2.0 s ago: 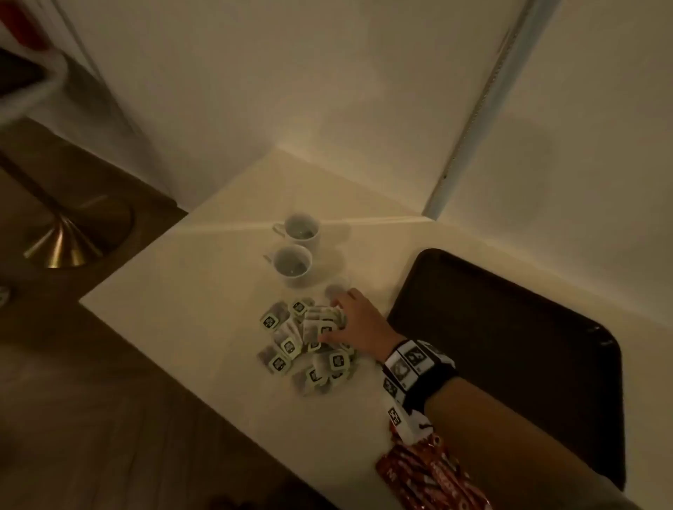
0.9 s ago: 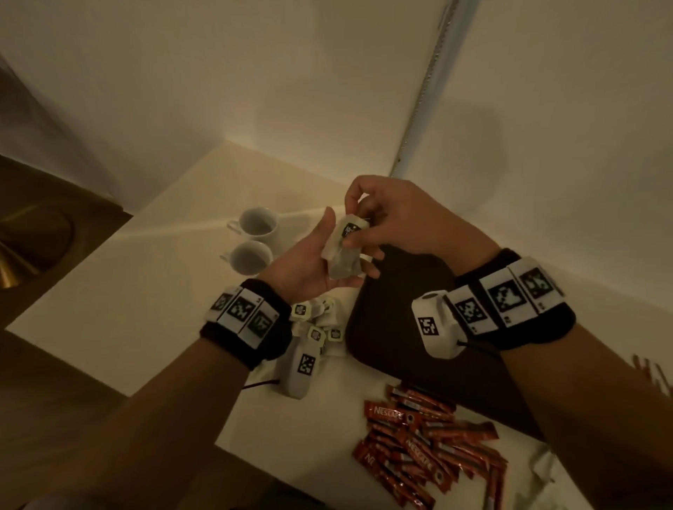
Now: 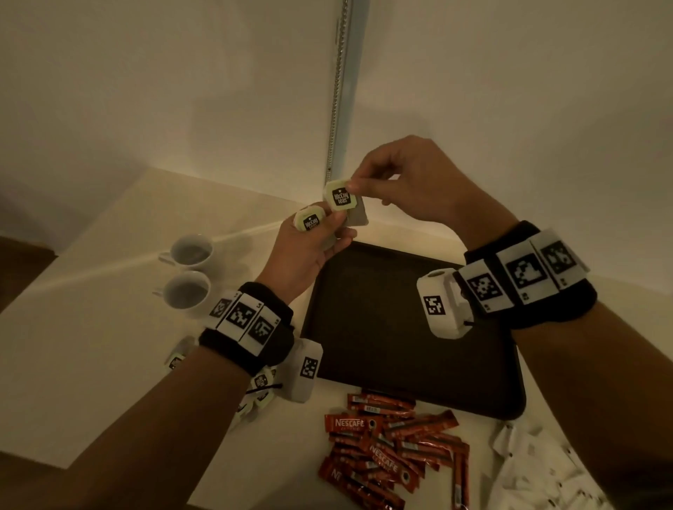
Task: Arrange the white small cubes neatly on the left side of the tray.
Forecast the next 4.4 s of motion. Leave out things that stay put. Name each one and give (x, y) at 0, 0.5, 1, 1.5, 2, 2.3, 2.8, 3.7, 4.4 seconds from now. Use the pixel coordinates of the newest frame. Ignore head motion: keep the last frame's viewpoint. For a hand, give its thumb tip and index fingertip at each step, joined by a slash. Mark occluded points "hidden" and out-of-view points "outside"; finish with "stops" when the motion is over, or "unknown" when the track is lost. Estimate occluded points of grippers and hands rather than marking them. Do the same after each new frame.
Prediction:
white tea bag with green tag: (345, 202) (353, 206) (361, 197) (351, 202) (346, 248) (344, 247) stops
white tea bag with green tag: (309, 221) (323, 221) (324, 209) (310, 209) (275, 237) (265, 235) (277, 243) (315, 201) (320, 160)
left hand: (340, 212)/(341, 206) (363, 222)/(361, 208) (368, 223)/(359, 203) (348, 211)/(341, 202) (263, 198)/(292, 223) (237, 199)/(283, 231) (246, 208)/(295, 235) (287, 168)/(331, 190) (307, 158)/(316, 157)
right hand: (344, 181)/(346, 182) (350, 189)/(355, 189) (364, 192)/(364, 182) (357, 182)/(352, 183) (352, 238)/(348, 236) (348, 240)/(349, 238) (350, 236)/(349, 236) (320, 183)/(318, 180) (326, 158)/(335, 162)

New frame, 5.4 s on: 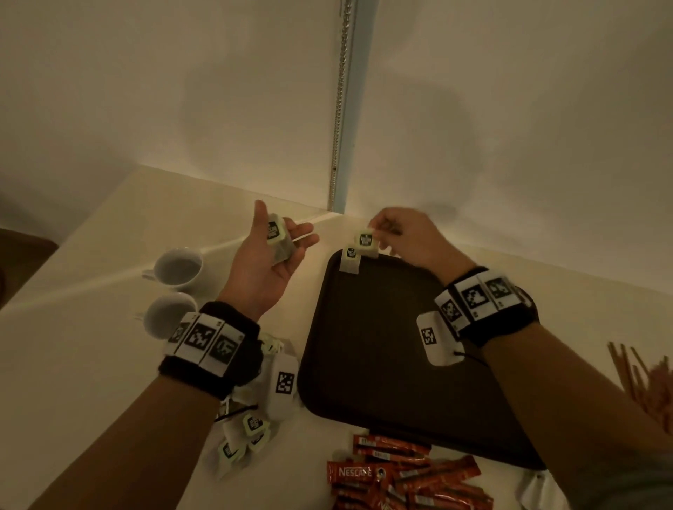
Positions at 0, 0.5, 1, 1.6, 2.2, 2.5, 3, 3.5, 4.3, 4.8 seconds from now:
white tea bag with green tag: (367, 244) (371, 265) stops
white tea bag with green tag: (279, 238) (267, 240) (280, 242) (319, 192) (325, 185) (323, 180) (347, 170) (384, 212) (389, 265) (390, 270)
left hand: (258, 200)/(292, 225) (248, 204)/(284, 231) (240, 209)/(301, 228) (331, 188)/(337, 178) (341, 198)/(342, 173) (338, 198)/(343, 165) (355, 187)/(357, 173) (328, 228)/(335, 221) (207, 397)/(223, 389) (191, 426)/(205, 420)
right hand: (374, 233)/(370, 230) (383, 255)/(381, 254) (378, 250)/(380, 250) (303, 168)/(310, 169) (310, 154)/(315, 152) (315, 148)/(319, 147) (352, 141)/(349, 139) (393, 198)/(391, 197) (396, 254)/(395, 253) (315, 295)/(316, 287)

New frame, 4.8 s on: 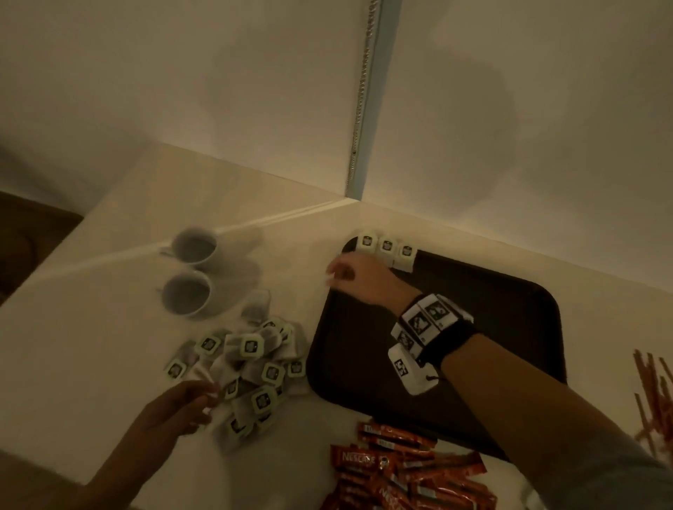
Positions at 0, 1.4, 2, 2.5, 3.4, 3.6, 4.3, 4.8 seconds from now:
white tea bag with green tag: hidden (242, 310) (297, 257) (352, 206) (351, 173) (349, 165) (351, 161) (342, 159)
white tea bag with green tag: hidden hidden hidden (301, 213) (290, 175) (284, 168) (279, 161) (282, 167)
left hand: (200, 402)/(213, 397) (237, 258)/(296, 289) (296, 214)/(325, 209) (345, 220)/(338, 204) (351, 164)/(342, 173) (341, 155)/(334, 163) (321, 135)/(330, 154) (321, 141)/(330, 151)
right hand: (327, 282)/(328, 274) (257, 307)/(237, 269) (308, 234)/(315, 226) (334, 167)/(329, 161) (345, 142)/(359, 137) (353, 132)/(352, 135) (376, 117)/(365, 125) (372, 141)/(371, 84)

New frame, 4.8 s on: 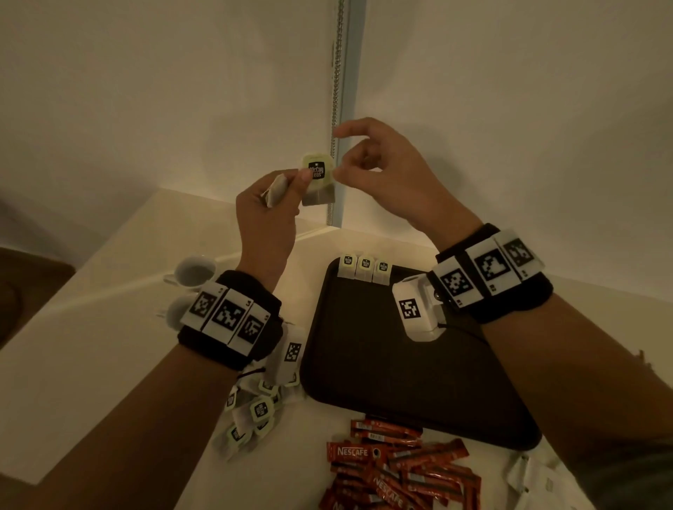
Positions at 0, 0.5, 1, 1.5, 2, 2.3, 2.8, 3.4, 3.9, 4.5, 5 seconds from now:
white tea bag with green tag: (318, 178) (328, 182) (330, 177) (339, 238) (347, 276) (344, 273) stops
white tea bag with green tag: (277, 190) (284, 191) (299, 195) (284, 245) (272, 240) (278, 241) (292, 232) (315, 191) (311, 175) (343, 208) (364, 279)
white tea bag with green tag: hidden hidden hidden hidden hidden hidden hidden (290, 239) (278, 209) (288, 244) (286, 251)
left hand: (304, 172)/(310, 177) (312, 174)/(317, 183) (342, 194)/(335, 190) (282, 207)/(306, 221) (246, 211)/(293, 223) (250, 211)/(298, 226) (259, 198)/(314, 214) (300, 196)/(311, 199) (306, 192)/(304, 182) (286, 209)/(296, 205) (290, 233)/(303, 218)
right hand: (339, 169)/(336, 132) (329, 158)/(325, 141) (326, 154)/(324, 150) (346, 229)/(340, 223) (351, 268)/(354, 266) (351, 264)/(353, 263) (288, 216)/(288, 212) (319, 182)/(309, 167) (323, 168)/(317, 158) (345, 200)/(343, 193) (366, 273)/(367, 270)

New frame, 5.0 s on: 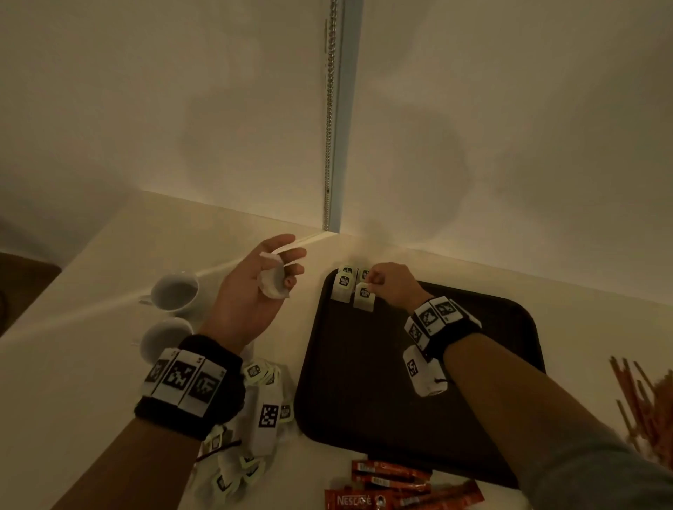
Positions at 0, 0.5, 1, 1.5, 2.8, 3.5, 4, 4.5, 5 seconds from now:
white tea bag with green tag: (273, 278) (280, 279) (304, 230) (303, 181) (323, 194) (341, 201) (389, 311) (383, 297) (380, 298)
left hand: (277, 256)/(292, 239) (282, 265)/(298, 253) (310, 227)/(310, 214) (291, 200)/(281, 168) (323, 188)/(303, 140) (351, 219)/(354, 205) (281, 366)/(276, 356) (194, 459)/(208, 448) (185, 475)/(197, 463)
right hand: (367, 289)/(368, 284) (369, 279)/(369, 278) (302, 211)/(300, 207) (324, 165)/(325, 161) (326, 167)/(325, 163) (344, 172)/(337, 171) (397, 300)/(393, 296) (390, 284)/(389, 282) (299, 358)/(295, 339)

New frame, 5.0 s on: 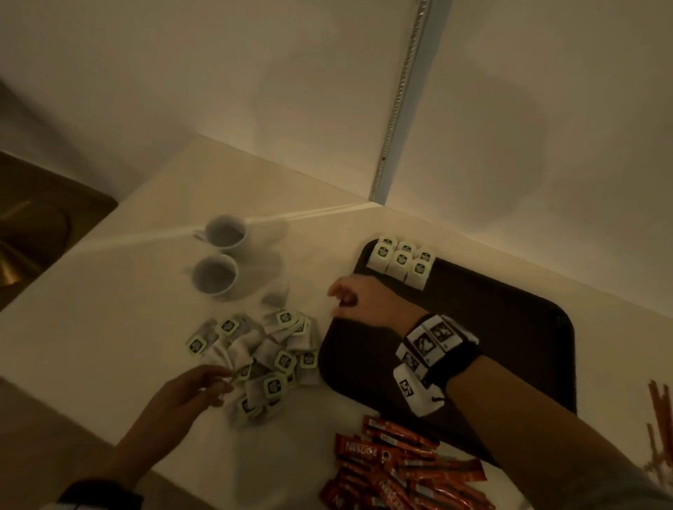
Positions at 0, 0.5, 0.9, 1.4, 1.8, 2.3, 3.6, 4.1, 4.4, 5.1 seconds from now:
white tea bag with green tag: hidden hidden (281, 325) (278, 299) (340, 271) (376, 201) (415, 141) (416, 132) (400, 122) (400, 130)
white tea bag with green tag: hidden hidden hidden hidden hidden (362, 253) (354, 131) (350, 127) (340, 129) (347, 140)
left hand: (219, 389)/(231, 381) (188, 432)/(200, 421) (189, 403)/(204, 395) (278, 257)/(320, 282) (339, 228)/(371, 238) (390, 211)/(399, 214) (398, 129)/(397, 137) (406, 114)/(400, 121) (387, 108)/(387, 115) (387, 125)/(389, 125)
right hand: (332, 312)/(330, 295) (307, 342)/(266, 326) (287, 323)/(272, 313) (299, 301)/(282, 291) (330, 268)/(344, 243) (390, 193)/(393, 175) (426, 118)/(425, 117) (405, 135)/(403, 130) (432, 118)/(454, 50) (412, 152)/(418, 60)

